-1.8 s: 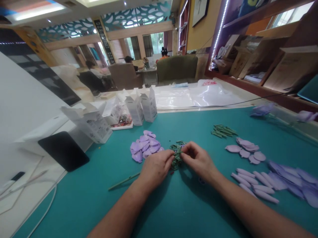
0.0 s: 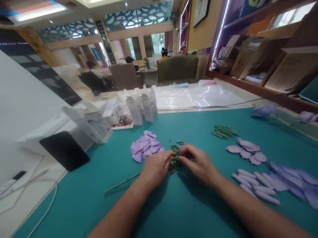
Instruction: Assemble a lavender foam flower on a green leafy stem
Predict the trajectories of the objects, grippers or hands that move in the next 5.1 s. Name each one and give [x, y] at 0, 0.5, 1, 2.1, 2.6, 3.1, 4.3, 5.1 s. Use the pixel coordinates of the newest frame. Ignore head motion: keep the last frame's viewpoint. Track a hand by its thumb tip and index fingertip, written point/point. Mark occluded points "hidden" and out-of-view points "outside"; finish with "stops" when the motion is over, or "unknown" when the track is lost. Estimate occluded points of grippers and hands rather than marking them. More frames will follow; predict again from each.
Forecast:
long green flower stem: [139, 174] [135, 170] [134, 171] [135, 173] [137, 172] [137, 172] [141, 167] [143, 167]
left hand: [171, 157]/[175, 158] [167, 152]/[168, 156] [165, 151]/[166, 157] [167, 154]/[169, 155] [167, 154]/[169, 155] [169, 155]/[170, 157] [173, 160]/[170, 167] [174, 161]/[171, 168]
right hand: [181, 156]/[181, 158] [199, 135]/[198, 139] [193, 145]/[199, 153] [179, 170]/[172, 171] [182, 171]/[182, 177] [179, 171]/[180, 174] [186, 156]/[181, 158] [186, 156]/[181, 158]

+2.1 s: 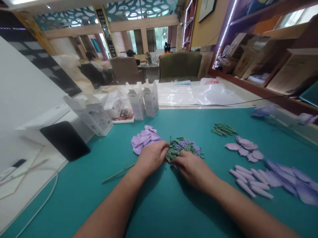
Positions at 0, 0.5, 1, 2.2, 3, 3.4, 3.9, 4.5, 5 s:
long green flower stem: [136, 165] [137, 163] [137, 164] [142, 159] [144, 159] [144, 160] [145, 161] [145, 162] [163, 154]
green star-shaped calyx sprig: hidden hidden hidden [189, 151] [190, 151] [190, 151] [189, 152] [188, 151] [194, 138]
left hand: [167, 148]/[169, 149] [168, 148]/[169, 149] [169, 149]/[170, 151] [174, 154]/[170, 160] [175, 154]/[171, 161] [175, 155]/[171, 161] [175, 155]/[171, 162] [176, 155]/[174, 161] [173, 154]/[175, 156]
right hand: [178, 164]/[171, 165] [182, 164]/[181, 171] [178, 165]/[179, 168] [186, 150]/[181, 152] [186, 150]/[181, 152] [186, 150]/[181, 153] [186, 150]/[181, 154] [185, 151]/[182, 154] [197, 138]/[195, 138]

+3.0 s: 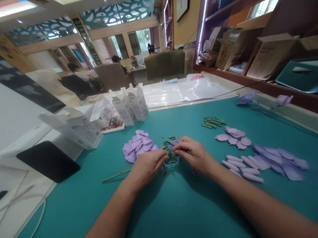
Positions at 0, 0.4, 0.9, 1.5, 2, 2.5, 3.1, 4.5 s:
long green flower stem: [135, 168] [136, 168] [136, 169] [137, 171] [154, 158] [155, 153] [155, 149] [156, 151]
green star-shaped calyx sprig: [180, 151] [180, 150] [179, 152] [178, 151] [183, 137] [174, 128] [169, 123] [173, 127]
left hand: [166, 157]/[163, 164] [166, 157]/[163, 164] [167, 157]/[164, 164] [168, 158]/[167, 164] [164, 157]/[166, 158] [163, 151]/[162, 147] [162, 150]/[160, 143] [162, 151]/[162, 145]
right hand: [176, 151]/[172, 154] [177, 150]/[172, 154] [176, 151]/[172, 155] [176, 151]/[173, 156] [185, 136]/[184, 136] [190, 132]/[188, 132] [198, 143]/[195, 145] [191, 156]/[190, 161]

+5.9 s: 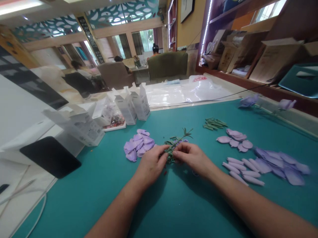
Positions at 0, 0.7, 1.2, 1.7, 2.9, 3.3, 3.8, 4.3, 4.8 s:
long green flower stem: [164, 153] [164, 154] [165, 154] [165, 155] [164, 154] [165, 154] [164, 152] [160, 146] [161, 147]
green star-shaped calyx sprig: [187, 134] [188, 135] [190, 136] [191, 137] [190, 136] [188, 134] [186, 132] [179, 128] [180, 129]
left hand: [167, 154]/[173, 148] [168, 154]/[174, 148] [169, 153]/[175, 148] [169, 153]/[175, 148] [169, 153]/[175, 148] [168, 153]/[174, 148] [166, 152]/[171, 146] [163, 149]/[167, 145] [163, 150]/[166, 145]
right hand: [171, 154]/[175, 155] [172, 154]/[177, 156] [171, 154]/[177, 156] [171, 154]/[177, 157] [170, 154]/[173, 155] [170, 153]/[174, 154] [176, 149]/[180, 152] [200, 137]/[193, 136] [195, 139]/[197, 143]

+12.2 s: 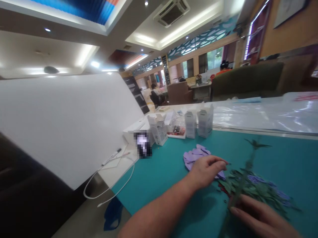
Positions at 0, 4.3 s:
long green flower stem: [236, 195] [229, 178]
green star-shaped calyx sprig: [256, 145] [273, 170]
left hand: [224, 163]/[228, 164] [239, 178]/[240, 174]

